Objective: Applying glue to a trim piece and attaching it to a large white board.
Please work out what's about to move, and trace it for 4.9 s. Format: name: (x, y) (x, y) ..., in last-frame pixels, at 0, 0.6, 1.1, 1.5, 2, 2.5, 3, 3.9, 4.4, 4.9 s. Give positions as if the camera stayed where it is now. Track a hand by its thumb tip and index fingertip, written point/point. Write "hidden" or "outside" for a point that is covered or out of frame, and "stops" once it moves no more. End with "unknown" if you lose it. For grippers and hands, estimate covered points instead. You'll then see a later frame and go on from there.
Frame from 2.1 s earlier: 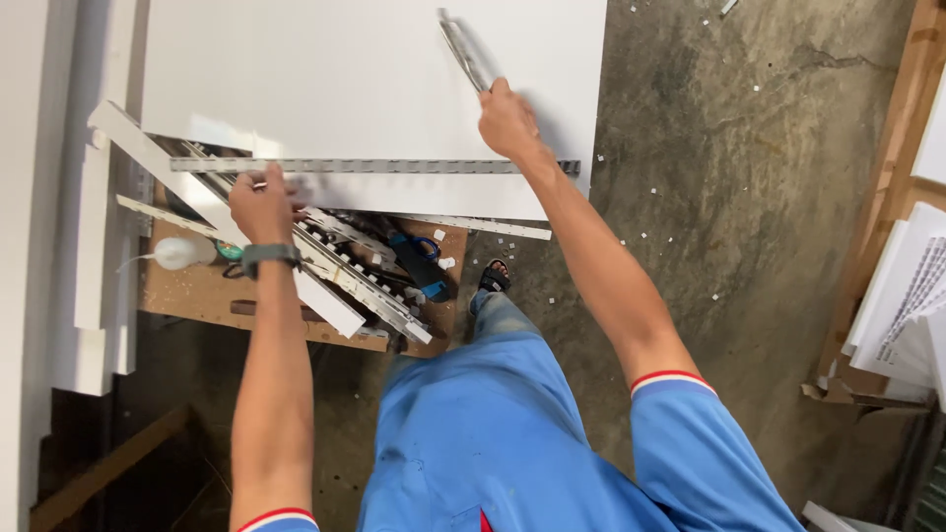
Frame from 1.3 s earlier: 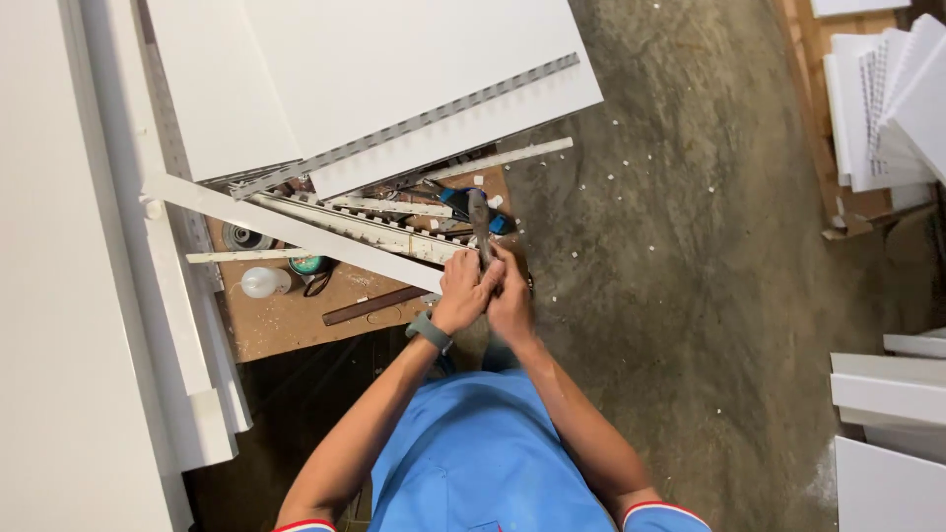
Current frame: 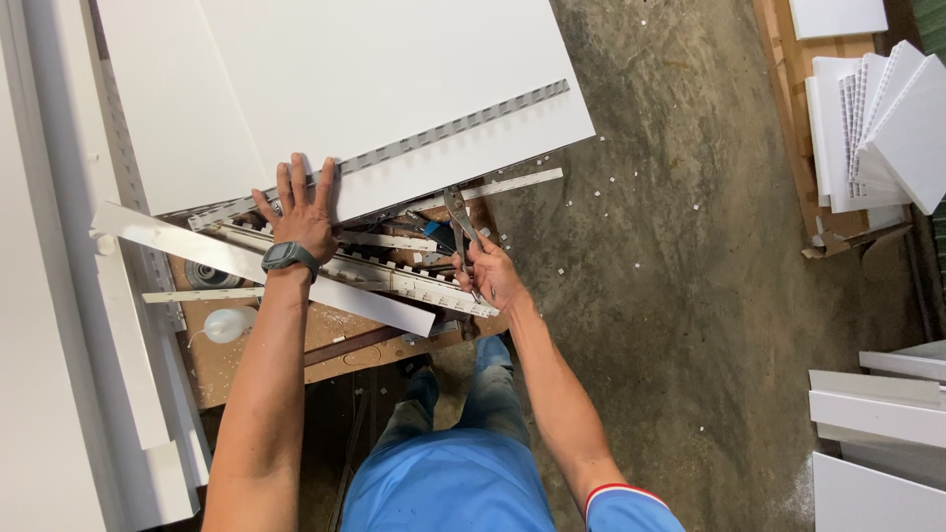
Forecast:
metal slip-joint pliers: (466, 239) (439, 260) (473, 237) (479, 230) (435, 229) (490, 259) (450, 247) (473, 224) (412, 249) (431, 257)
left hand: (314, 231)/(330, 159) (319, 227)/(333, 157) (326, 227)/(332, 155) (330, 230)/(333, 156) (337, 227)/(332, 154) (318, 227)/(332, 155) stops
right hand: (473, 240)/(457, 224) (442, 253)/(414, 258) (479, 245)/(462, 236) (480, 235)/(458, 232) (430, 228)/(413, 229) (498, 267)/(484, 271) (456, 256)/(438, 243) (470, 230)/(467, 251) (406, 252)/(389, 243) (430, 270)/(417, 256)

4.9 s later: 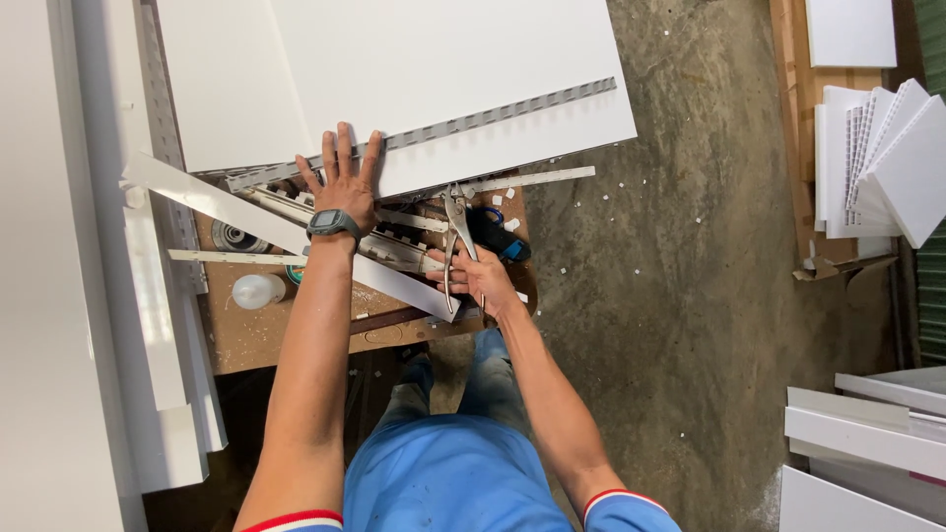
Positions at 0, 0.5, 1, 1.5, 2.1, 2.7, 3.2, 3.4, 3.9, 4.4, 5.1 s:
metal slip-joint pliers: (460, 241) (472, 232) (480, 226) (422, 231) (438, 245) (493, 211) (459, 292) (513, 335) (450, 272) (445, 241) (440, 245)
right hand: (458, 254)/(445, 239) (472, 237)/(451, 229) (478, 229)/(468, 244) (419, 239)/(405, 230) (441, 257)/(425, 237) (495, 224)/(493, 241) (453, 297)/(436, 293) (507, 343)/(502, 320) (448, 287)/(437, 270) (444, 244)/(424, 236) (442, 250)/(420, 246)

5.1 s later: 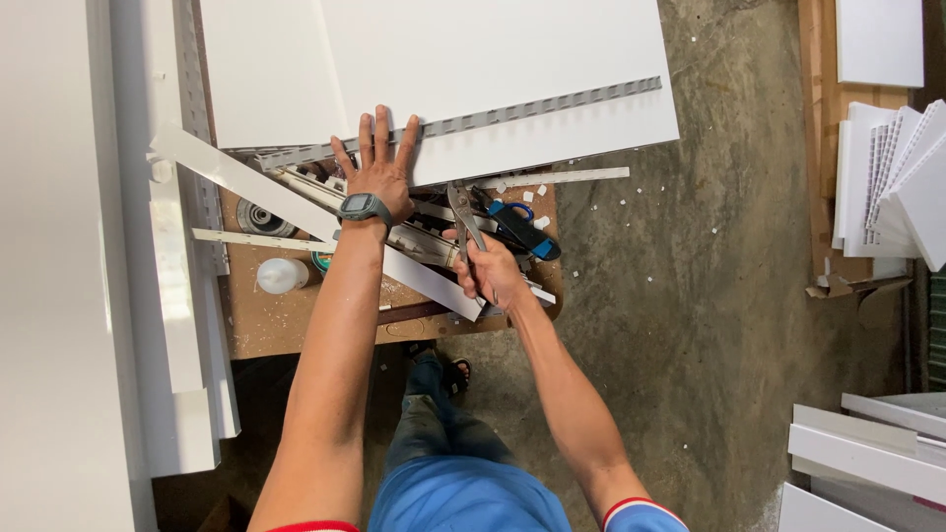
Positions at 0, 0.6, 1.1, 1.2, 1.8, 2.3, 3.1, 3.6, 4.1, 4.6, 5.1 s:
metal slip-joint pliers: (469, 236) (457, 236) (431, 255) (436, 251) (455, 235) (451, 240) (418, 253) (431, 244) (441, 260) (480, 219) (417, 290)
left hand: (388, 194)/(415, 116) (396, 197)/(415, 116) (392, 184)/(411, 114) (390, 186)/(413, 115) (390, 190)/(414, 117) (390, 186)/(414, 113) (392, 183)/(411, 114) (415, 181)/(420, 132) (428, 221)/(456, 182) (396, 201)/(441, 172) (365, 218)/(433, 169)
right hand: (470, 241)/(447, 236) (450, 243)/(436, 257) (427, 272)/(415, 260) (434, 265)/(420, 253) (458, 243)/(437, 247) (444, 247)/(433, 260) (418, 261)/(401, 259) (432, 252)/(413, 239) (438, 252)/(420, 258) (484, 227)/(483, 248) (412, 299)/(395, 305)

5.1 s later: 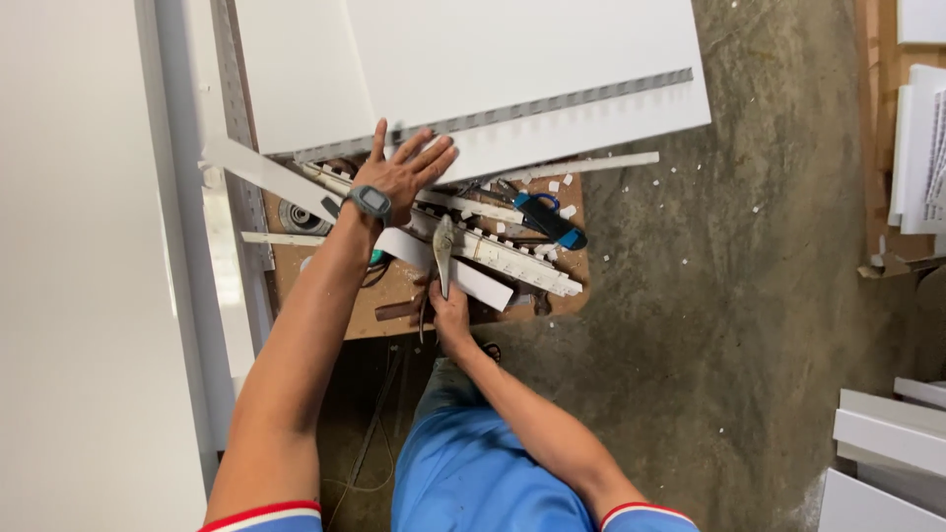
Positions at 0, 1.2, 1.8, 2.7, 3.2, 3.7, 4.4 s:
metal slip-joint pliers: (442, 270) (443, 239) (447, 231) (494, 228) (553, 70) (548, 28) (525, 4)
long gray notched trim strip: (494, 115) (494, 115) (494, 115) (494, 115) (494, 115) (494, 115) (468, 141)
left hand: (391, 199)/(457, 149) (430, 155)/(457, 153) (445, 150)/(456, 154) (439, 199)/(468, 161) (437, 407)/(438, 398) (479, 405)/(479, 399) (349, 192)/(345, 189)
right hand: (437, 279)/(421, 285) (441, 236)/(423, 235) (447, 230)/(430, 240) (491, 248)/(475, 259) (535, 100)/(562, 68) (547, 57)/(564, 16) (624, 139)/(624, 127)

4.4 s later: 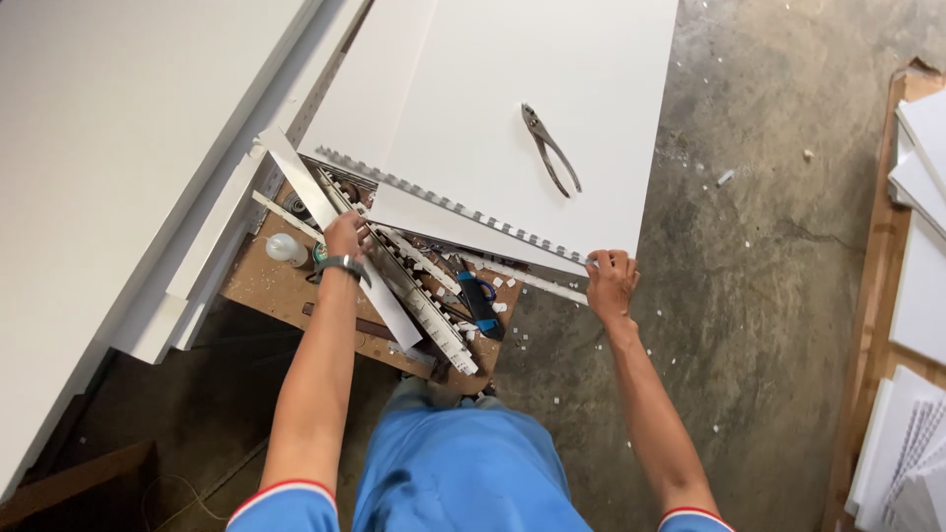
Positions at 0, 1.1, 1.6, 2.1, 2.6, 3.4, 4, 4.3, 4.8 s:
metal slip-joint pliers: (547, 145) (547, 145) (547, 145) (547, 145) (547, 145) (547, 145) (547, 145) (547, 145) (538, 206)
long gray notched trim strip: (455, 208) (469, 238) (473, 240) (470, 241) (467, 242) (460, 246) (403, 254) (324, 219) (400, 262)
left hand: (352, 211)/(353, 210) (371, 218)/(373, 222) (371, 218)/(376, 224) (368, 215)/(370, 222) (387, 226)/(390, 231) (393, 229)/(396, 232) (349, 225)/(348, 215) (290, 192)/(299, 175) (367, 182)/(388, 190)
right hand: (591, 267)/(593, 257) (604, 277)/(612, 272) (604, 271)/(616, 267) (602, 272)/(612, 268) (619, 276)/(617, 273) (624, 275)/(620, 274) (628, 274)/(657, 268) (547, 169)/(583, 136) (528, 236)/(524, 258)

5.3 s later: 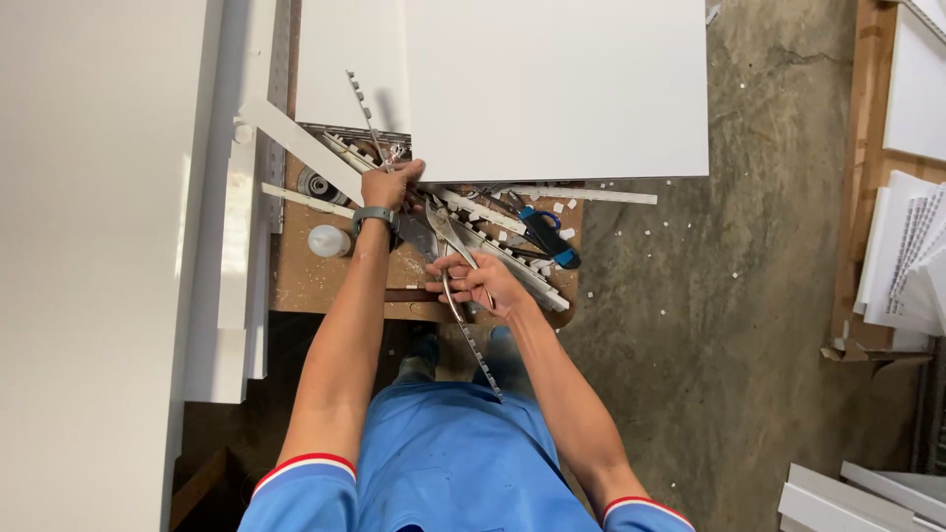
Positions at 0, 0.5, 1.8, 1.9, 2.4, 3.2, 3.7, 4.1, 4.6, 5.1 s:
metal slip-joint pliers: (455, 251) (436, 237) (556, 170) (581, 137) (574, 99) stops
long gray notched trim strip: (421, 229) (418, 230) (403, 229) (412, 244) (454, 239) (482, 202) stops
left hand: (420, 163)/(415, 169) (423, 160)/(415, 173) (374, 138)/(389, 163) (358, 135)/(387, 158) (330, 191)/(367, 201) (402, 199)/(401, 198) (407, 199)/(401, 198) (423, 192)/(418, 195) (428, 184)/(431, 189) (472, 195)/(414, 202)
right hand: (463, 284)/(440, 265) (440, 267)/(428, 251) (552, 212)/(552, 200) (565, 167)/(579, 155) (676, 215)/(662, 212) (641, 193)/(639, 184) (638, 194)/(635, 185) (646, 190)/(639, 185) (650, 188)/(643, 182) (646, 187)/(655, 170)

